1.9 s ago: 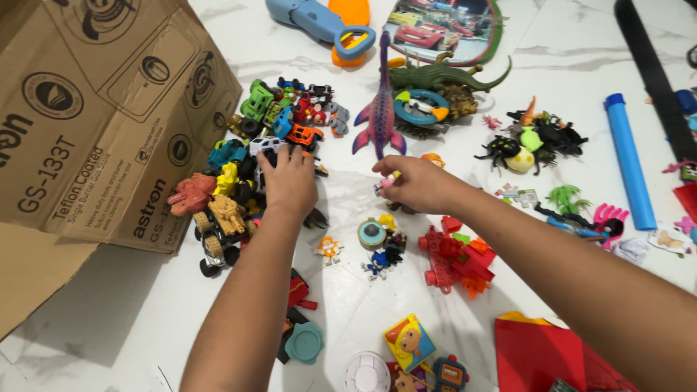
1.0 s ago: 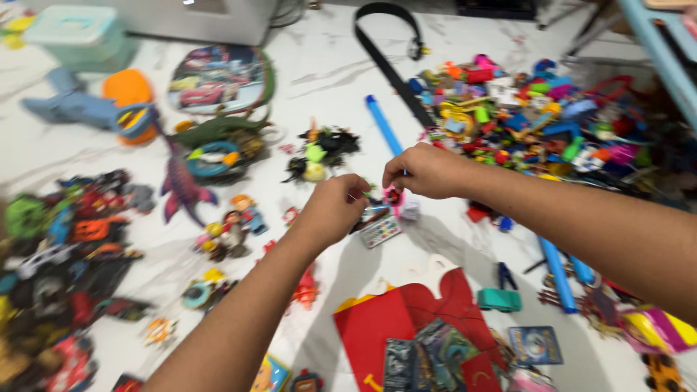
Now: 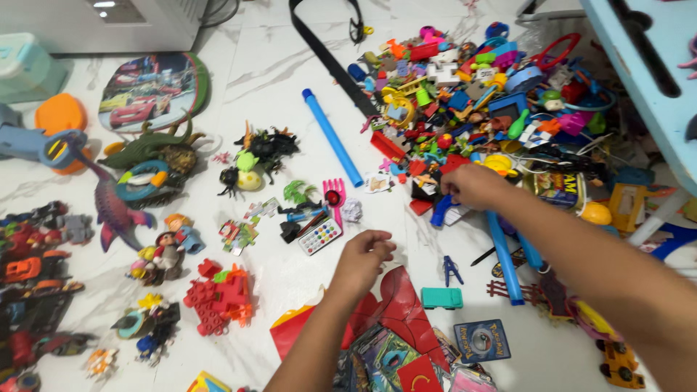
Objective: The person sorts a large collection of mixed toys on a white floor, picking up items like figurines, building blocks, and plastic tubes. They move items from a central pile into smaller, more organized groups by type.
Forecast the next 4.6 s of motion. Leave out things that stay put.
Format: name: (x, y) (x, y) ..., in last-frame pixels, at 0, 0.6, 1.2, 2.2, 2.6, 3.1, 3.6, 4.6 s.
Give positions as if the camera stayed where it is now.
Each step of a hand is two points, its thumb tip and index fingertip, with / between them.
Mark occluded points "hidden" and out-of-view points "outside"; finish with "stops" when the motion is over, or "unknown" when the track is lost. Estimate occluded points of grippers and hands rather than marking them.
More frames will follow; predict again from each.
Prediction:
dark blue pipe connector: (441, 211) (371, 219) (363, 194) (310, 118) (314, 117) (323, 124) stops
plain light blue tube: (502, 250) (502, 250) (478, 90) (315, 97) (326, 102) (334, 108) stops
blue toy microphone with white cord: (530, 253) (530, 253) (530, 253) (530, 253) (530, 253) (530, 253) (512, 189) (294, 93)
left hand: (387, 245)/(389, 234) (376, 226)/(372, 217) (371, 195)/(366, 178) (348, 136)/(310, 117) (346, 132)/(317, 120) (355, 156)/(346, 130) (429, 186)/(413, 167) (290, 95)/(300, 98)
right hand: (455, 203)/(447, 194) (453, 219)/(457, 206) (510, 140)/(518, 118) (386, 205)/(367, 161) (384, 188)/(367, 162) (450, 145)/(442, 140) (487, 177)/(503, 171) (459, 176)/(456, 179)

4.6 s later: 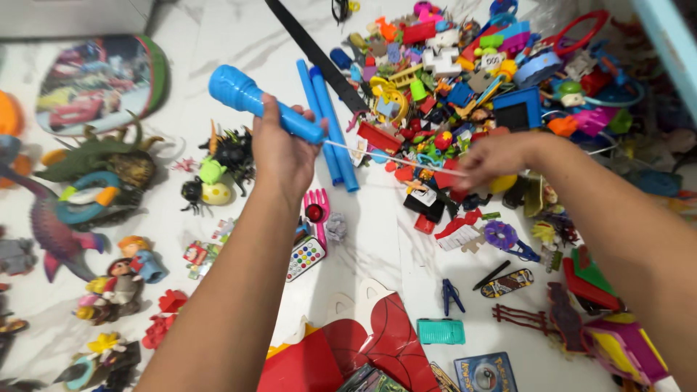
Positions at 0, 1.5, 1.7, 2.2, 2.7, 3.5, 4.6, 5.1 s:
blue toy microphone with white cord: (265, 105) (235, 118) (307, 108) (285, 92) outside (313, 111) stops
long red building block: (379, 137) (379, 137) (379, 137) hidden hidden hidden (373, 127) (441, 146)
left hand: (263, 101)/(276, 103) (292, 109)/(286, 126) (358, 131)/(348, 108) (332, 85)/(349, 96) (242, 106)/(263, 123) (234, 151)/(249, 162) (258, 165)/(269, 177) (363, 250)/(366, 249)
right hand: (468, 187)/(464, 188) (471, 188)/(471, 183) (425, 138)/(416, 113) (341, 142)/(340, 88) outside (287, 153)/(279, 116) (389, 149)/(381, 141) (449, 157)/(453, 155)

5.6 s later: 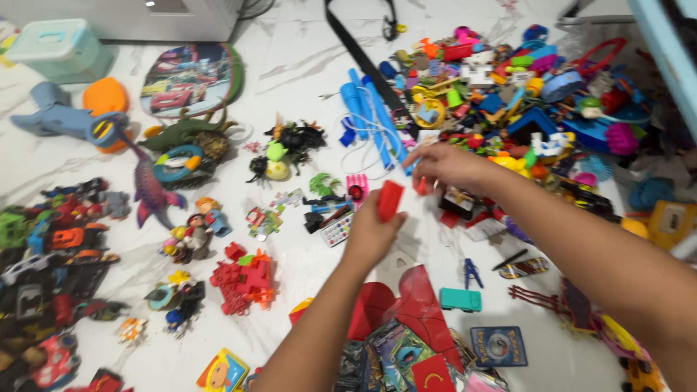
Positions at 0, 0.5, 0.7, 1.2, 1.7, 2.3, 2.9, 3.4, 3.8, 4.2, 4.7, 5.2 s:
long red building block: (389, 200) (307, 254) (249, 264) (219, 275) (219, 284) (218, 297) stops
small red block: (421, 187) (372, 192) (351, 195) hidden hidden hidden hidden hidden hidden hidden hidden hidden
flattened red Happy Meal box with cards: (392, 332) (392, 332) (392, 332) (392, 332) (392, 332) (393, 327) (453, 291) (455, 276) (442, 299) stops
teal toy car: (461, 299) (461, 299) (461, 299) (461, 299) (461, 299) (461, 299) (461, 299) (461, 299) (461, 299) (472, 221) (219, 201) outside
left hand: (406, 212)/(388, 190) (308, 257)/(302, 247) (253, 262)/(241, 251) (229, 278)/(220, 266) (250, 284)/(230, 262) (311, 256)/(301, 233) (325, 253)/(317, 234) (340, 248)/(332, 229) (367, 244)/(358, 221) (393, 226)/(381, 204) (242, 214)/(226, 190) (4, 293)/outside
right hand: (421, 171)/(412, 170) (419, 188)/(421, 184) (353, 209)/(342, 197) (245, 308)/(209, 262) (258, 315)/(219, 262) outside (413, 385)/(381, 351) (404, 323)/(389, 312) (496, 234)/(504, 220) (453, 206)/(472, 200) (226, 184)/(236, 176) (121, 275)/(132, 258)

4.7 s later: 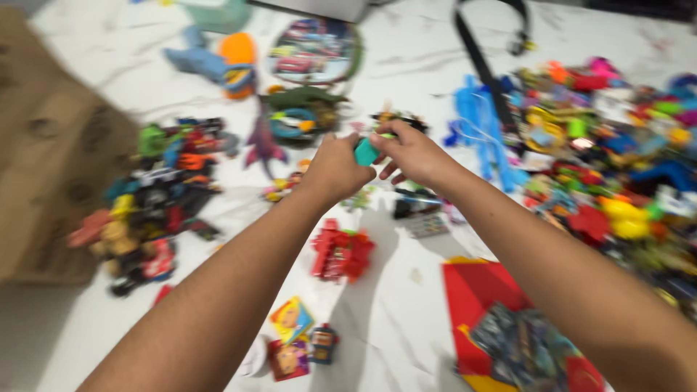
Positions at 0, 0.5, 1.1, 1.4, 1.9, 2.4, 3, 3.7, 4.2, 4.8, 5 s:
teal toy car: (366, 151) (153, 171) (96, 202) stops
black square plastic case: hidden hidden hidden hidden hidden hidden (532, 200) (580, 193) (511, 229) (525, 237) (535, 238)
small white square piece: hidden hidden hidden hidden hidden hidden hidden hidden hidden (533, 217) (547, 214)
left hand: (370, 171)/(359, 147) (160, 183)/(141, 168) (170, 207)/(148, 180) (231, 182)/(193, 141) (316, 138)/(317, 157) (439, 191)/(433, 173) (479, 218)/(475, 215) (492, 229)/(494, 225) (492, 227)/(493, 222) (505, 232)/(504, 219) (513, 232)/(509, 216)
right hand: (373, 138)/(373, 137) (259, 194)/(263, 184) (222, 197)/(225, 175) (249, 191)/(246, 137) (362, 151)/(379, 155) (564, 154)/(557, 149) (525, 218)/(534, 197) (576, 182)/(576, 181) (507, 208)/(505, 224) (528, 227)/(532, 236) (549, 209)/(544, 216)

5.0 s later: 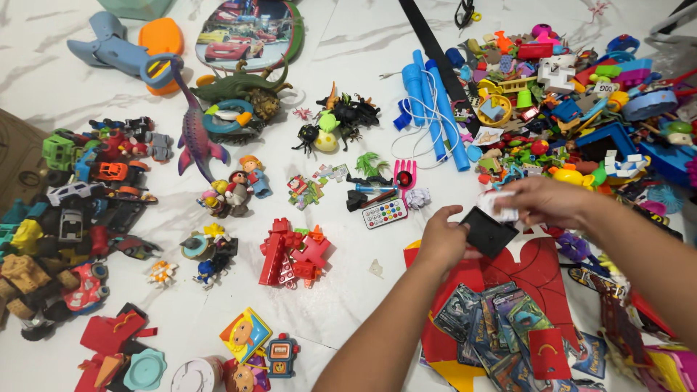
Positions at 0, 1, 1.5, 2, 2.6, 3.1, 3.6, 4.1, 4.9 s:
black square plastic case: (488, 232) (426, 229) (382, 197) (106, 342) (102, 391) (102, 389) (94, 390) hidden hidden
small white square piece: (499, 205) (533, 164) stops
small orange figurine: hidden hidden (414, 184) (214, 250) (156, 275) (179, 237) stops
left hand: (467, 226)/(464, 210) (423, 212)/(422, 223) (375, 198)/(368, 186) (111, 330)/(121, 309) (123, 370)/(127, 358) (122, 368)/(123, 354) (149, 296)/(157, 288) (253, 242)/(257, 230) (444, 219)/(439, 208)
right hand: (501, 200)/(497, 207) (427, 204)/(427, 215) (401, 209)/(388, 189) (200, 266)/(195, 267) (160, 290)/(151, 287) (192, 280)/(184, 276) (315, 202)/(284, 188) (484, 170)/(474, 154) (491, 203)/(496, 190)

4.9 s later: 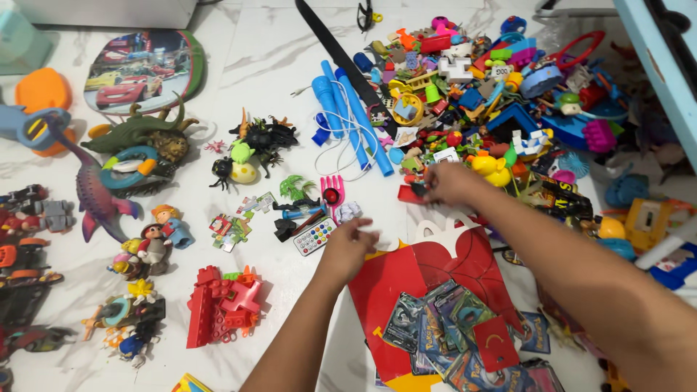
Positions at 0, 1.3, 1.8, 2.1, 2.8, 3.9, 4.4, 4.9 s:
small black toy bug: (419, 188) (243, 151) hidden hidden hidden hidden hidden hidden
small dark action figure: hidden hidden hidden hidden (327, 178) (342, 208) stops
left hand: (374, 235)/(370, 223) (245, 153)/(240, 142) (307, 195)/(292, 175) (323, 199)/(299, 177) (318, 230)/(290, 179) (295, 213)/(284, 183) (327, 191)/(320, 167) (305, 177)/(313, 165)
right hand: (422, 203)/(425, 189) (388, 194)/(383, 187) (474, 185)/(469, 189) (481, 207)/(495, 197) (328, 195)/(319, 166) (403, 148)/(399, 144) (419, 160)/(420, 152) (384, 144)/(390, 127)

